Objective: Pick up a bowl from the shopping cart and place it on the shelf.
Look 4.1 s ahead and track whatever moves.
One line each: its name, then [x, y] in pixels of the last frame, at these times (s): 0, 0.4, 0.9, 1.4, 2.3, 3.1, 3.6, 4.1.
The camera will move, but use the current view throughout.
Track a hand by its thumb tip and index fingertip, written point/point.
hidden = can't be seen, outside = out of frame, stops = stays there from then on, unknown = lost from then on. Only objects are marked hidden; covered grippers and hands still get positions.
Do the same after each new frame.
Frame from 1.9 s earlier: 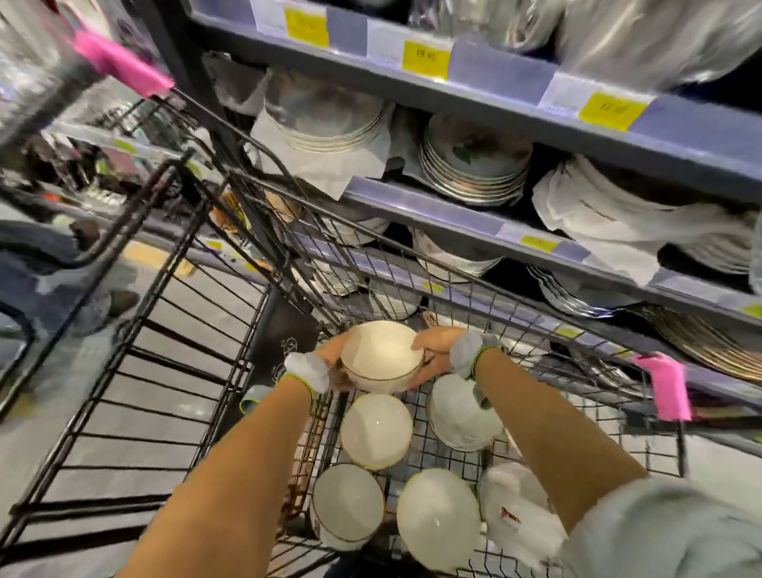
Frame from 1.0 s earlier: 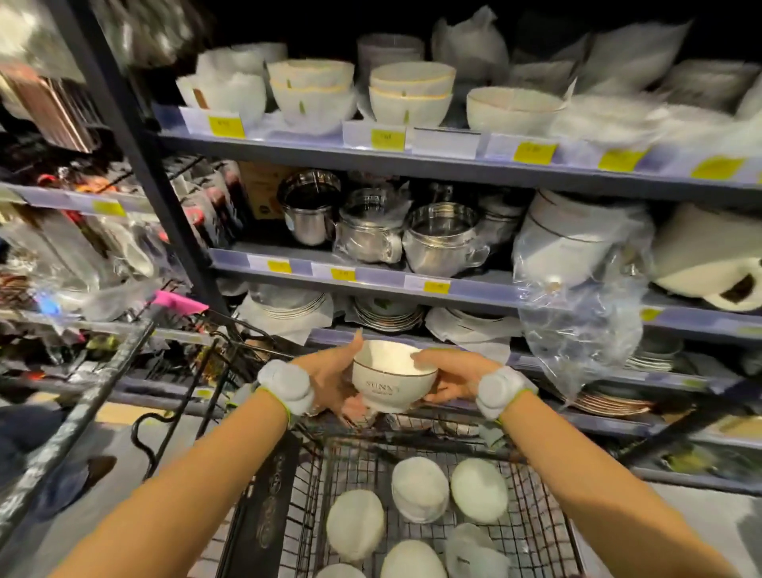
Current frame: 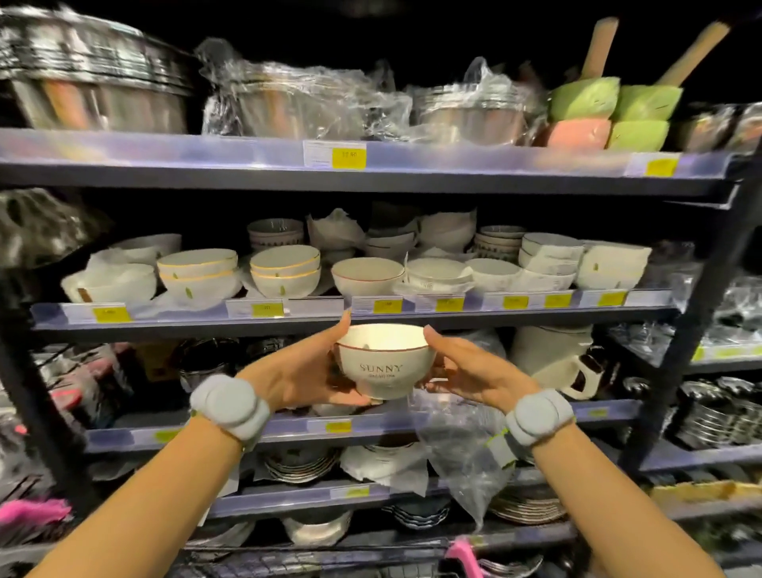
red-rimmed SUNNY bowl: [385, 359] [429, 312] [385, 248] [362, 255] [363, 264] [366, 269] [367, 283] [367, 283]
left hand: [355, 314]/[374, 348] [390, 282]/[410, 313] [351, 221]/[371, 253] [330, 239]/[342, 253] [330, 251]/[338, 259] [334, 258]/[339, 281] [338, 270]/[346, 278] [341, 359]/[349, 362]
right hand: [421, 332]/[403, 347] [467, 290]/[446, 304] [417, 231]/[403, 242] [388, 233]/[381, 247] [387, 249]/[385, 260] [390, 261]/[392, 268] [394, 269]/[388, 268] [378, 376]/[368, 381]

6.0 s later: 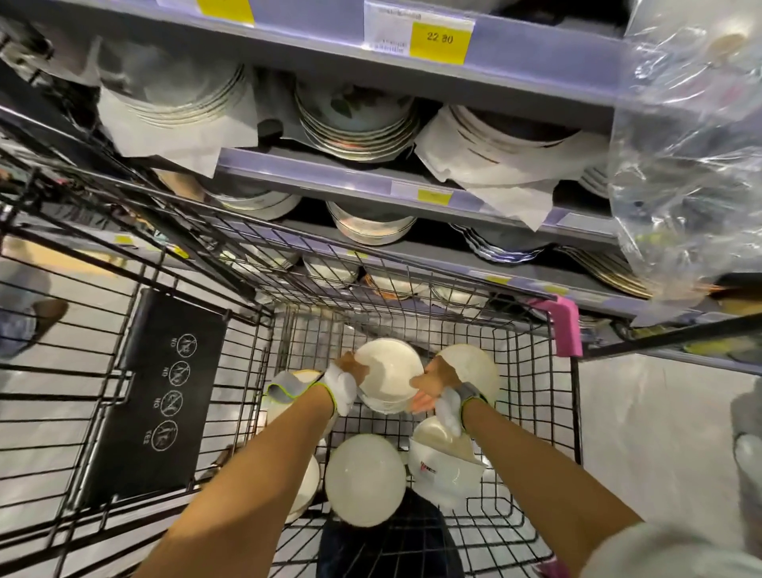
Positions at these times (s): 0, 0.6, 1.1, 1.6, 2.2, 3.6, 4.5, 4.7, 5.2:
white bowl with gray emblem: [388, 371] [396, 371] [397, 379] [393, 357] [454, 299] hidden hidden hidden hidden
right hand: [410, 383]/[419, 381] [419, 384]/[417, 377] [441, 397]/[419, 393] [438, 365]/[427, 365] [502, 236]/[469, 265] unknown

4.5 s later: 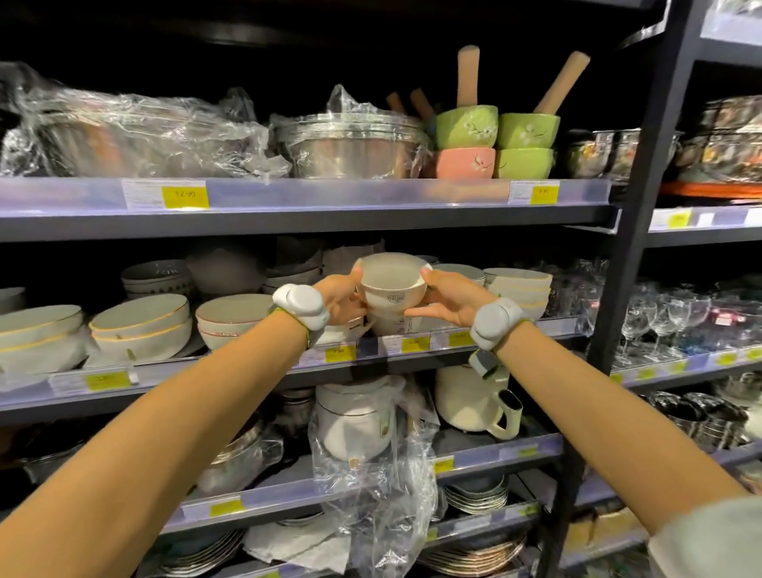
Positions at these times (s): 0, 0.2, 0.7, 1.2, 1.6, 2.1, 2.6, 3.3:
white bowl with gray emblem: [392, 282] [391, 281] [386, 278] [351, 283] [337, 300] [331, 304] [337, 306] [329, 318]
left hand: [363, 261]/[376, 286] [365, 270]/[374, 284] [362, 281]/[369, 280] [314, 270]/[325, 291] [304, 292]/[313, 292] [302, 305]/[298, 301] [306, 307]/[302, 305] [289, 320]/[286, 325]
right hand: [419, 272]/[410, 277] [417, 273]/[409, 278] [408, 267]/[404, 274] [378, 273]/[374, 282] [367, 292]/[362, 302] [365, 309]/[368, 306] [367, 310]/[370, 309] [362, 286]/[359, 294]

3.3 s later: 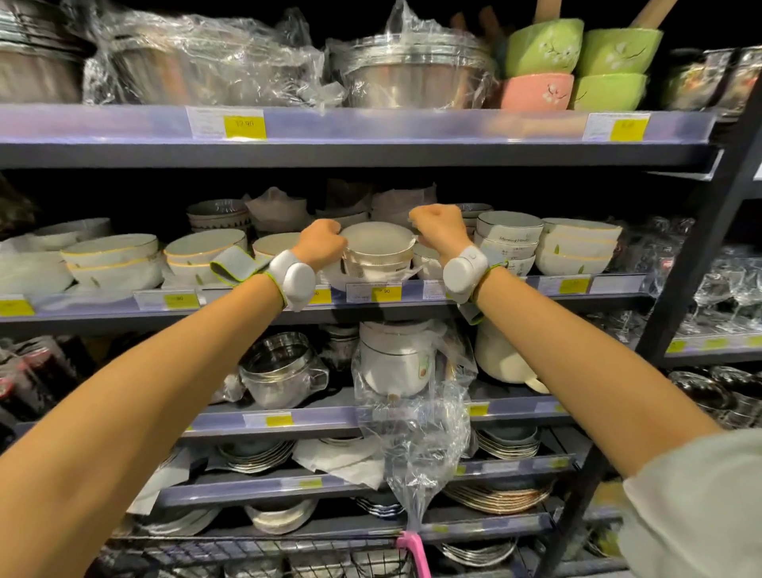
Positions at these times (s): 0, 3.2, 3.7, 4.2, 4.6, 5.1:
white bowl with red logo: hidden outside outside outside outside [332, 517]
right hand: [413, 215]/[409, 224] outside outside outside outside [361, 474]/[356, 490]

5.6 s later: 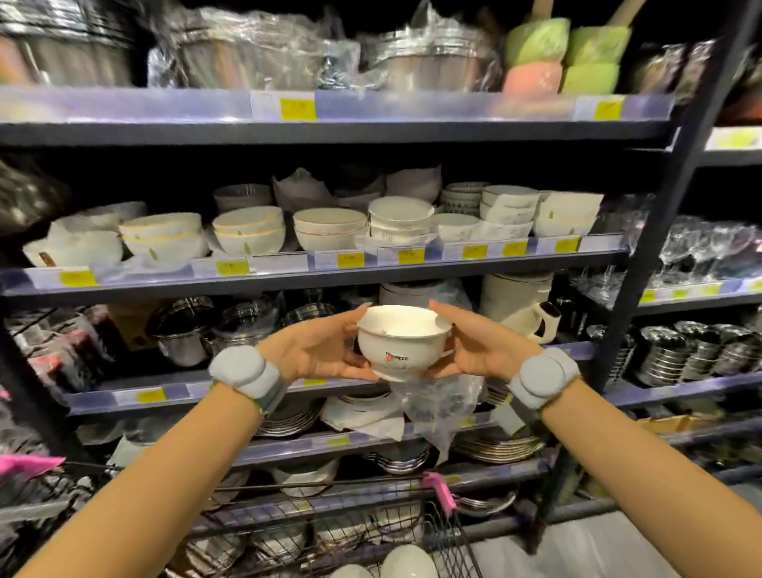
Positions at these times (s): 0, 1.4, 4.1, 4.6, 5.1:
white bowl with red logo: [402, 341] [476, 234] [443, 223] [442, 218] [453, 223]
left hand: [370, 314]/[386, 338] [451, 207]/[458, 224] [414, 214]/[414, 212] unknown
right hand: [427, 311]/[415, 329] [506, 221]/[494, 225] [479, 206]/[476, 210] [463, 206]/[472, 212] [471, 197]/[480, 209]

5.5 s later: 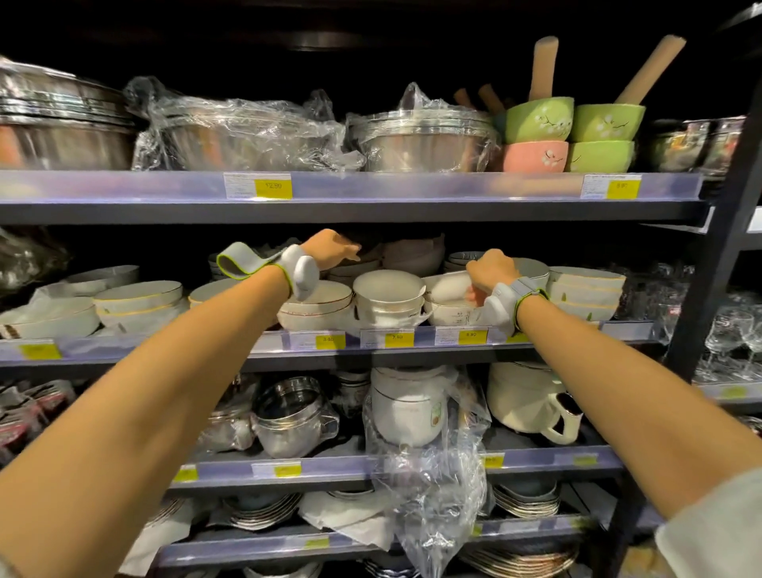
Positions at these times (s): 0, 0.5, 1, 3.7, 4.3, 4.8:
left hand: [358, 250]/[357, 261] [309, 318]/[317, 313] [285, 436]/[293, 433] outside outside outside
right hand: [470, 265]/[472, 277] [400, 342]/[402, 358] [361, 435]/[364, 451] outside outside outside

